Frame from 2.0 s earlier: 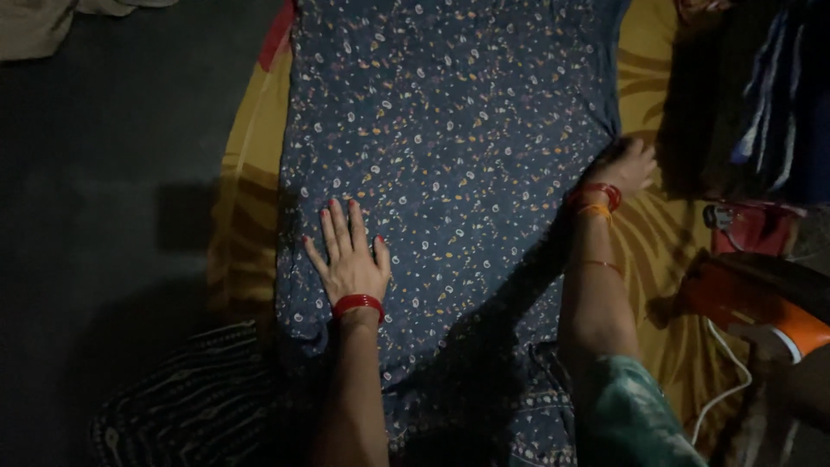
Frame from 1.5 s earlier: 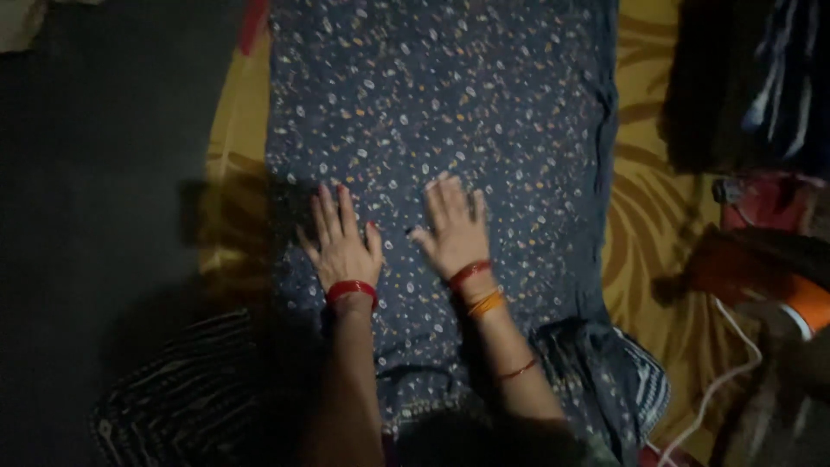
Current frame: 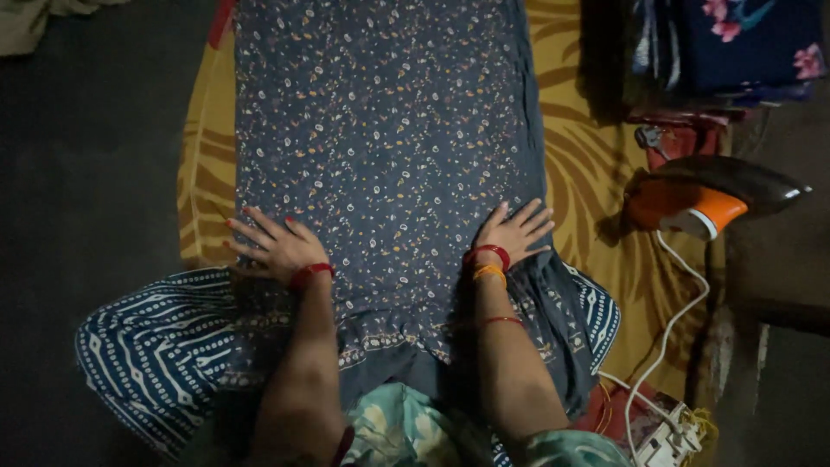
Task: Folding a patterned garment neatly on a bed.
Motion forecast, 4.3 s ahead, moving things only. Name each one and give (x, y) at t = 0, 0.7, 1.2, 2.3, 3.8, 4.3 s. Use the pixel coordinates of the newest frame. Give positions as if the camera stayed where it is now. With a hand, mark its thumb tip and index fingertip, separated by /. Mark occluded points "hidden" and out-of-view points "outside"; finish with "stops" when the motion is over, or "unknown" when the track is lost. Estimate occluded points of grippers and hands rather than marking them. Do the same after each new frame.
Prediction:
left hand: (287, 219)/(244, 206) (317, 218)/(284, 193) (358, 240)/(344, 206) (374, 261)/(331, 213) (359, 283)/(335, 224) (358, 285)/(343, 240)
right hand: (504, 202)/(537, 197) (461, 209)/(493, 185) (421, 202)/(449, 174) (477, 207)/(512, 190) (467, 244)/(482, 203) (484, 254)/(493, 229)

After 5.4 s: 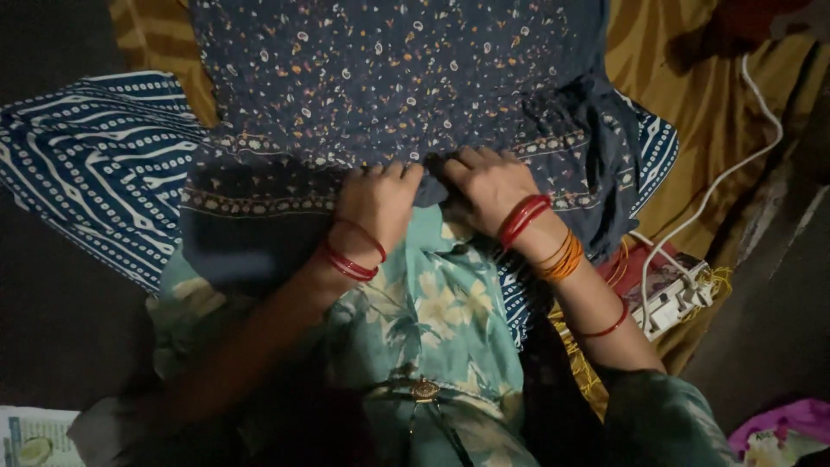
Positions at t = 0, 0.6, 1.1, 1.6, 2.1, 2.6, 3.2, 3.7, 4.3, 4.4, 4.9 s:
blue floral patterned garment: (405, 71) (407, 32) (385, 13) outside outside outside outside outside outside outside outside
left hand: (407, 196)/(412, 175) (301, 115)/(308, 100) unknown
right hand: (455, 209)/(448, 173) (583, 112)/(573, 90) outside outside outside (504, 65)/outside (563, 39)/(557, 21) (559, 87)/(554, 68) (478, 33)/outside (501, 1)/outside outside

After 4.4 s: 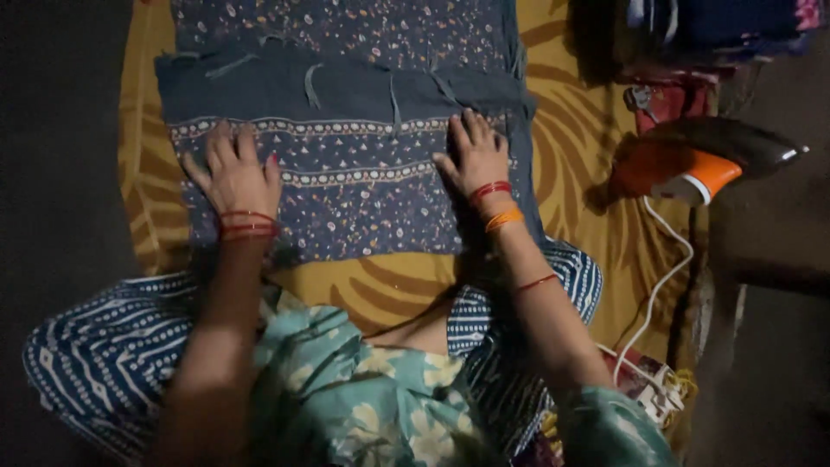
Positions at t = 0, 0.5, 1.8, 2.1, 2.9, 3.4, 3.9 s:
blue floral patterned garment: (350, 119) (354, 107) (350, 9) (350, 9) (356, 21) (361, 134) (368, 104)
left hand: (276, 158)/(246, 119) (323, 133)/(318, 67) outside (302, 40)/outside (222, 132)/(253, 108) (246, 278)/(263, 257) (314, 206)/(286, 172)
right hand: (437, 151)/(453, 112) (412, 122)/(403, 77) unknown

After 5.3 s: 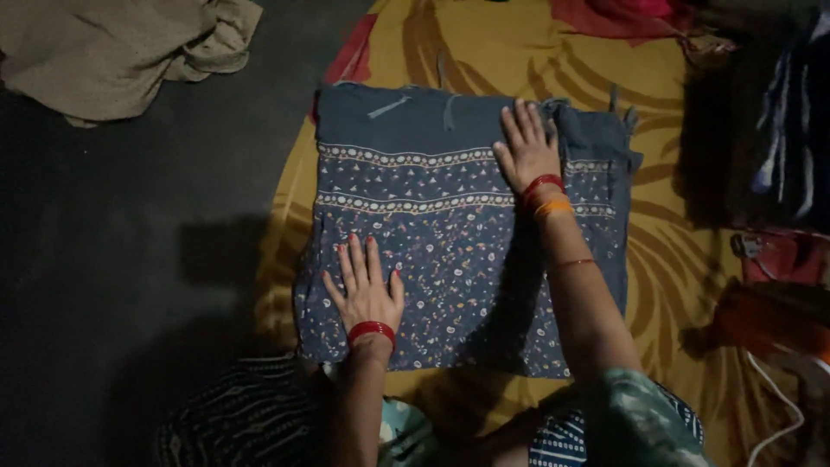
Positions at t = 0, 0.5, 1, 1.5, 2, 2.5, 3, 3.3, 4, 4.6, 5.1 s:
blue floral patterned garment: (464, 233) (464, 233) (464, 233) (464, 233) (464, 233) (464, 233) (464, 233) (464, 233) (464, 233) (464, 205) (458, 210)
left hand: (391, 272)/(368, 239) (394, 268)/(369, 236) (394, 266)/(371, 232) (391, 264)/(367, 229) (387, 263)/(364, 230) (389, 266)/(368, 232) (390, 265)/(369, 231) (389, 268)/(369, 235) (433, 256)/(425, 224) (536, 216)/(531, 180) (537, 216)/(529, 181)
right hand: (496, 145)/(504, 109) (365, 246)/(346, 209) (368, 117)/(367, 79) (405, 176)/(417, 134) (432, 214)/(437, 171) (520, 176)/(546, 143) (488, 190)/(516, 157) (440, 290)/(454, 247) (532, 265)/(550, 232) (611, 133)/(622, 113) (609, 145)/(607, 136)

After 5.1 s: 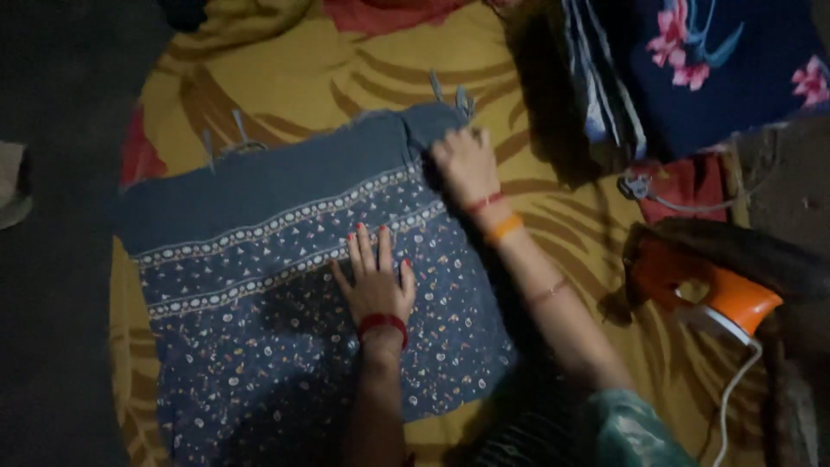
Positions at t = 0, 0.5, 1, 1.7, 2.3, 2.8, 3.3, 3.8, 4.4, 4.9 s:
blue floral patterned garment: (324, 283) (320, 280) (329, 287) (329, 287) (329, 287) (329, 287) (329, 287) (329, 287) (335, 290) (341, 291)
left hand: (404, 260)/(382, 225) (405, 259)/(384, 226) (407, 260)/(384, 228) (403, 257)/(377, 222) (358, 314)/(341, 279) (276, 396)/(248, 367) (312, 396)/(289, 359) (333, 429)/(290, 378) (254, 424)/(278, 380) (217, 439)/(242, 409)
right hand: (451, 153)/(444, 144) (445, 134)/(433, 119) (374, 186)/(368, 139) (365, 199)/(369, 156) (424, 274)/(440, 234) (443, 312)/(463, 275) (389, 350)/(400, 304) (449, 313)/(471, 270) (481, 390)/(457, 339) (516, 323)/(506, 314)

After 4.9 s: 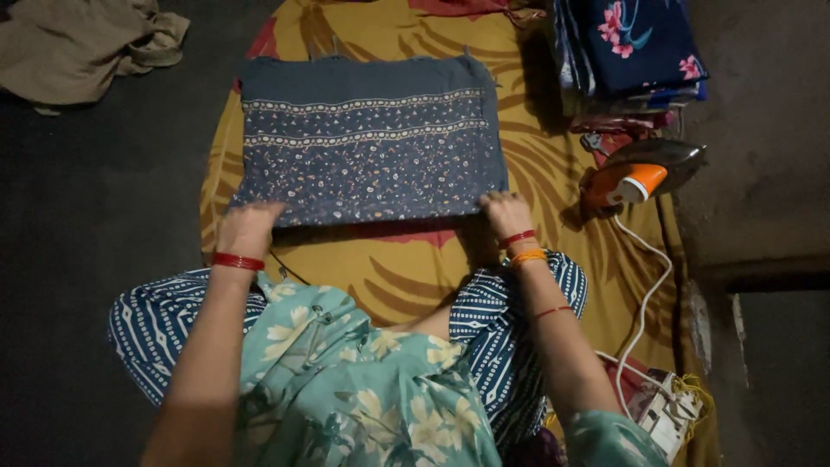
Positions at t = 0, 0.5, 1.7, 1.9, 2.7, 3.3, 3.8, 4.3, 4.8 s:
blue floral patterned garment: (371, 143) (363, 177) (347, 171) (347, 171) (360, 186) (367, 180) (369, 184) (379, 186) (371, 185)
left hand: (262, 217)/(282, 207) (216, 260)/(253, 235) (333, 182)/(321, 153) (322, 188)/(312, 157) (274, 237)/(284, 255) (245, 251)/(250, 251) (244, 229)/(236, 236) (240, 230)/(237, 228) (253, 224)/(247, 222)
right hand: (490, 208)/(484, 203) (536, 229)/(524, 224) (359, 195)/(358, 163) (387, 184)/(392, 148) (492, 210)/(500, 209) (523, 210)/(533, 210) (495, 203)/(507, 186) (288, 230)/(285, 201) (292, 226)/(288, 204)

